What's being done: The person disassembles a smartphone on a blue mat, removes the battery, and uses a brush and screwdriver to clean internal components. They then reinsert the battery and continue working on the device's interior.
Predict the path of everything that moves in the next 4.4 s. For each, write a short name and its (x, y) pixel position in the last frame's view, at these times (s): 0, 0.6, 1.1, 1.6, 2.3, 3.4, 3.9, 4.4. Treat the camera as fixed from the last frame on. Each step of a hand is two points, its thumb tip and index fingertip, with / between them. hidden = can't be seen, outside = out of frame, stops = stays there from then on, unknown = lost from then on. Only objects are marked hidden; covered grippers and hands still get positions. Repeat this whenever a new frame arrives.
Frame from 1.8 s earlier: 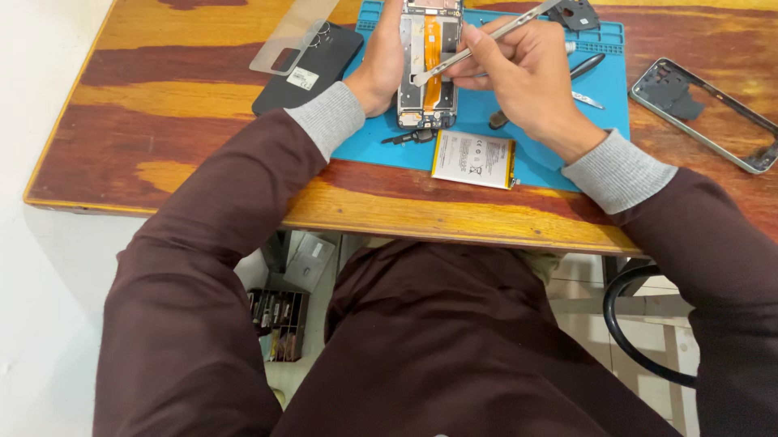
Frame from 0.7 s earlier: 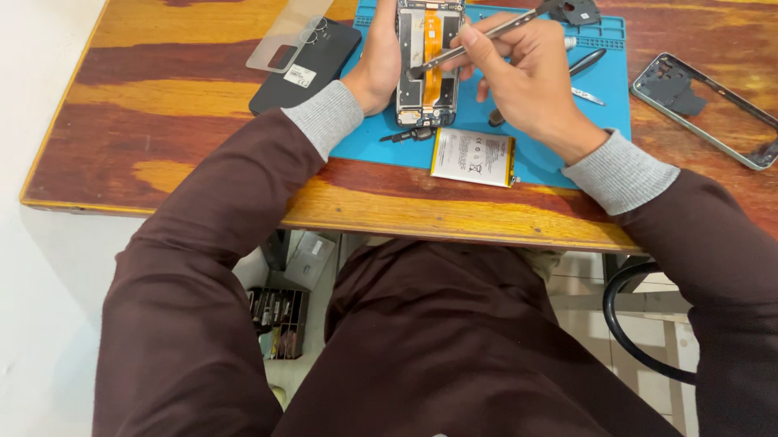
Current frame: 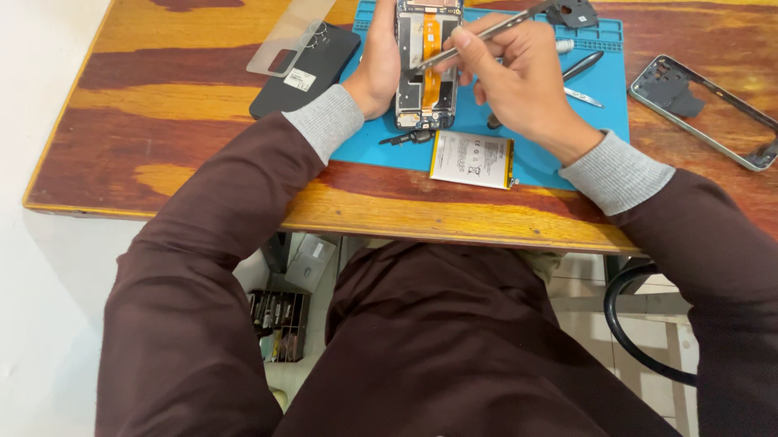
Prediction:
metal pry tool: (485, 34) (480, 12) (479, 10) (482, 12) (485, 10) (497, 4) (500, 5) (557, 5)
left hand: outside/(439, 4) outside/(456, 19) outside/(465, 23) outside/(468, 18) outside/(471, 18) outside/(474, 25) outside/(472, 23) outside/(471, 3)
right hand: (461, 36)/(448, 48) (485, 3)/(461, 15) outside/(457, 6) (480, 2)/(455, 10) outside/(462, 10) outside/(470, 6) outside/(467, 10) outside

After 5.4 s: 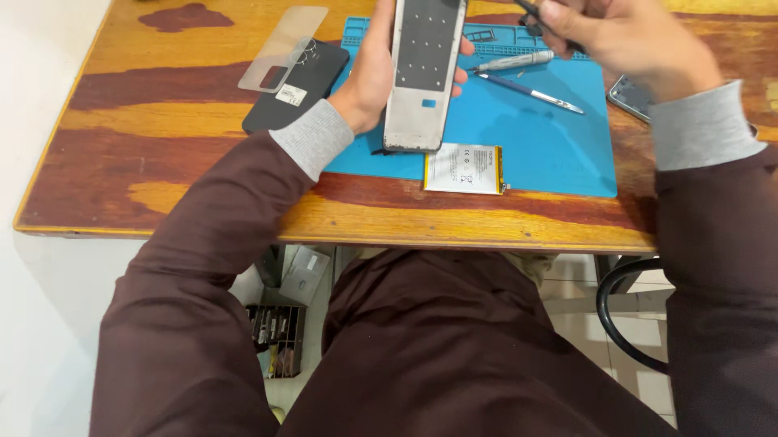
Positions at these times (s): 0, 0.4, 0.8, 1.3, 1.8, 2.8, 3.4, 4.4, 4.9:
opened smartphone chassis: (424, 67) (426, 63) (414, 43) (399, 40) (401, 40) (415, 60) (413, 58) (421, 64) (421, 68)
metal pry tool: (535, 12) outside outside (505, 69) (502, 69) (590, 6) (498, 43) (508, 43) (504, 65)
black cleaning brush: (550, 27) outside (522, 8) (497, 80) (502, 84) (479, 66) stops
left hand: outside/(461, 25) outside/(470, 5) outside outside/(428, 1) outside/(433, 8) outside/(446, 22) outside/(447, 22) (391, 8)/(446, 17) (392, 10)/(449, 21)
right hand: (542, 10)/(554, 42) (532, 2)/(538, 10) (524, 21)/(532, 26) (499, 88)/(498, 79) (507, 87)/(507, 75) (545, 4)/(542, 2) (494, 42)/(480, 22) (495, 29)/(486, 6) (485, 42)/(474, 8)

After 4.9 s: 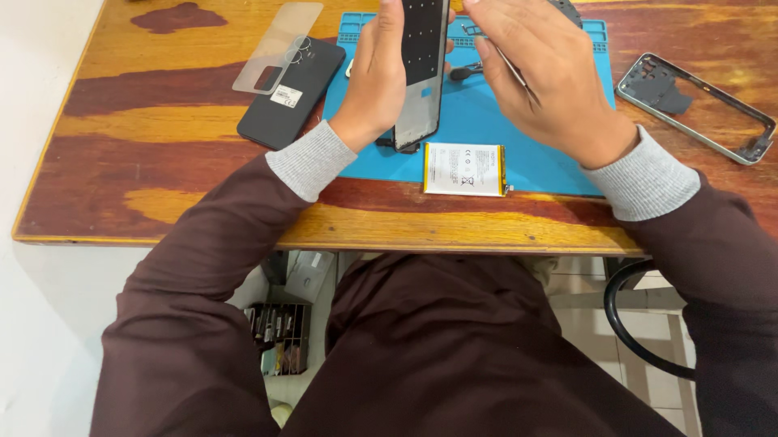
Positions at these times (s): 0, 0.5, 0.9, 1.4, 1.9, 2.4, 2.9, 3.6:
metal pry tool: (508, 63) (502, 56) (500, 56) (505, 52) (506, 52) (510, 39) (538, 28) (508, 48)
left hand: (388, 6)/(449, 15) outside/(452, 18) outside/(452, 14) outside/(451, 17) outside/(450, 18) (388, 1)/(449, 17) (417, 19)/outside (391, 5)/(431, 9)
right hand: (488, 38)/(476, 3) (485, 43)/(475, 7) (485, 44)/(474, 8) (492, 41)/(478, 1) (494, 39)/(480, 1) (499, 31)/outside (528, 7)/outside (498, 39)/(476, 21)

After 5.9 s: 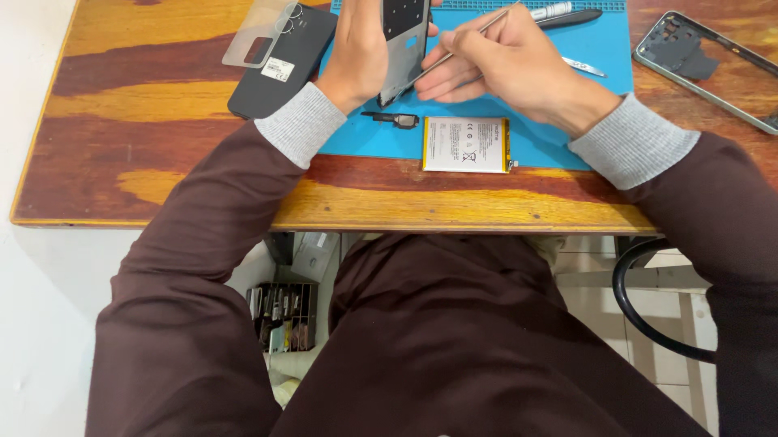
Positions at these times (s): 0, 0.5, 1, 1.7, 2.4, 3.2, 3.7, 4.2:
metal pry tool: (457, 49) (463, 55) (481, 50) (485, 47) (485, 48) (452, 66) (453, 50) (481, 27)
right hand: (449, 33)/(430, 61) (444, 73)/(422, 72) (458, 69)/(442, 68) (464, 67)/(449, 64) (464, 66)/(451, 64) (430, 83)/(415, 84) (430, 69)/(414, 74) (458, 31)/(439, 46)

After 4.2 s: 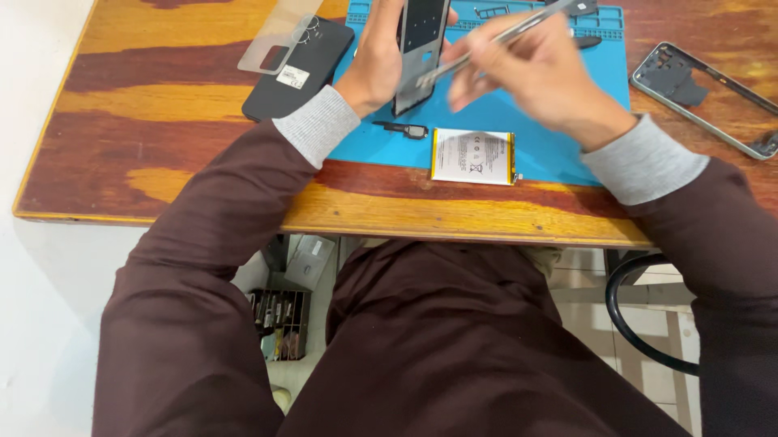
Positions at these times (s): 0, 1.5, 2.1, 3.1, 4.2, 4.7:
opened smartphone chassis: (422, 36) (441, 52) (442, 50) (440, 48) (420, 44) (436, 51)
metal pry tool: (496, 42) (475, 44) (479, 41) (461, 54) (438, 13) (463, 1)
left hand: outside/(436, 2) (406, 30)/(432, 4) (411, 39)/(424, 0) outside/(468, 2) outside (403, 13)/(439, 24)
right hand: (475, 45)/(454, 58) (491, 25)/(452, 22) (490, 26)/(454, 17) (456, 54)/(441, 29) (451, 28)/(433, 12) (478, 16)/(463, 48)

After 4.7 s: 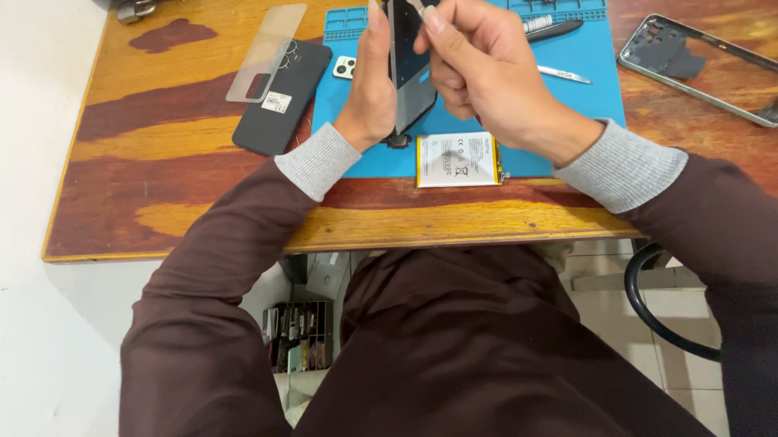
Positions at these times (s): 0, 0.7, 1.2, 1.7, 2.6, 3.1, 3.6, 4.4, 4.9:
metal pry tool: (421, 10) (424, 8) (423, 11) (426, 8) (423, 18) (408, 45) (401, 77) (391, 123) (409, 113)
left hand: (371, 27)/(411, 31) (375, 27)/(420, 21) (374, 26)/(419, 25) (373, 26)/(420, 24) (385, 28)/(441, 37) (372, 24)/(427, 26) (355, 17)/(432, 18) (356, 4)/(429, 31) outside/(431, 31)
right hand: (437, 22)/(429, 55) (444, 18)/(434, 50) (442, 22)/(433, 53) (445, 20)/(435, 50) (433, 34)/(427, 56) (421, 58)/(421, 63) (412, 86)/(412, 88) (407, 129)/(409, 122) (423, 120)/(428, 109)

